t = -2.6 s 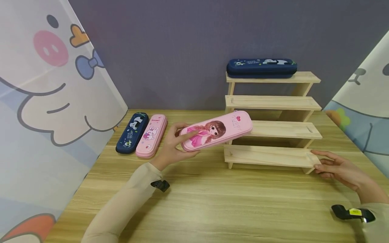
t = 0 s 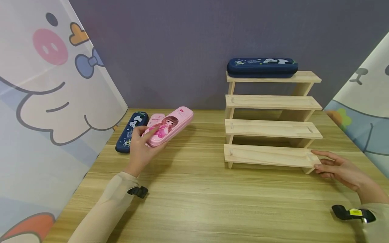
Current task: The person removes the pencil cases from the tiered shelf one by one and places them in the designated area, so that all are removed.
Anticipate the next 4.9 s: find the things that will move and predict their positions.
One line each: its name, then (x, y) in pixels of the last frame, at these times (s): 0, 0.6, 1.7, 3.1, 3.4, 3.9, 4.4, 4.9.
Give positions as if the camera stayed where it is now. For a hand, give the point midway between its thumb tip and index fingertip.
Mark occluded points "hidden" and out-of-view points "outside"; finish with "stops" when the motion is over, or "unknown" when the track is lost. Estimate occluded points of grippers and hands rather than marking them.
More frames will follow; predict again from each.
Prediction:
pink pencil case with girl picture: (170, 126) (167, 130) (171, 135) stops
left hand: (160, 137) (158, 137) (166, 144) (171, 144) (177, 134) (187, 123) (200, 111) (209, 96)

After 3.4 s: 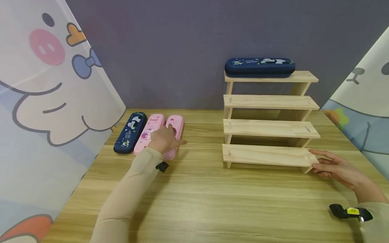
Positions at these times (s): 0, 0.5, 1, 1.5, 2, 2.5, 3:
left hand: (175, 134) (185, 123) (198, 111) (207, 96) (215, 89) (221, 80) (229, 68)

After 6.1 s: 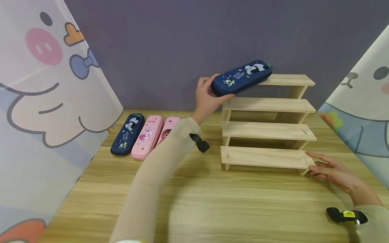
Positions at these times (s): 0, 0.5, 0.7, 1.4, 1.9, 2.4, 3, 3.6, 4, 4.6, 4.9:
navy pencil case with panda print: (242, 78) (234, 82) (228, 83) (208, 85) (201, 89) (195, 93) (195, 106) (194, 120) (191, 126) (189, 129) (190, 130)
left hand: (228, 82) (220, 88) (216, 91) (199, 97) (194, 101) (190, 105) (189, 116) (188, 129) (186, 134) (181, 137) (182, 140)

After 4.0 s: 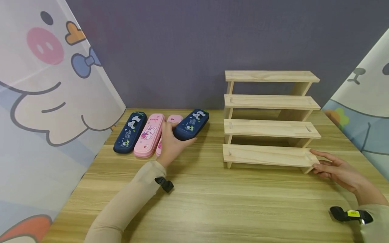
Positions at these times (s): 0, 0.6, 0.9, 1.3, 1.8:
navy pencil case with panda print: (191, 124) (190, 127) (191, 129) (195, 133) (195, 135)
left hand: (186, 132) (182, 135) (183, 139) (188, 143) (192, 148)

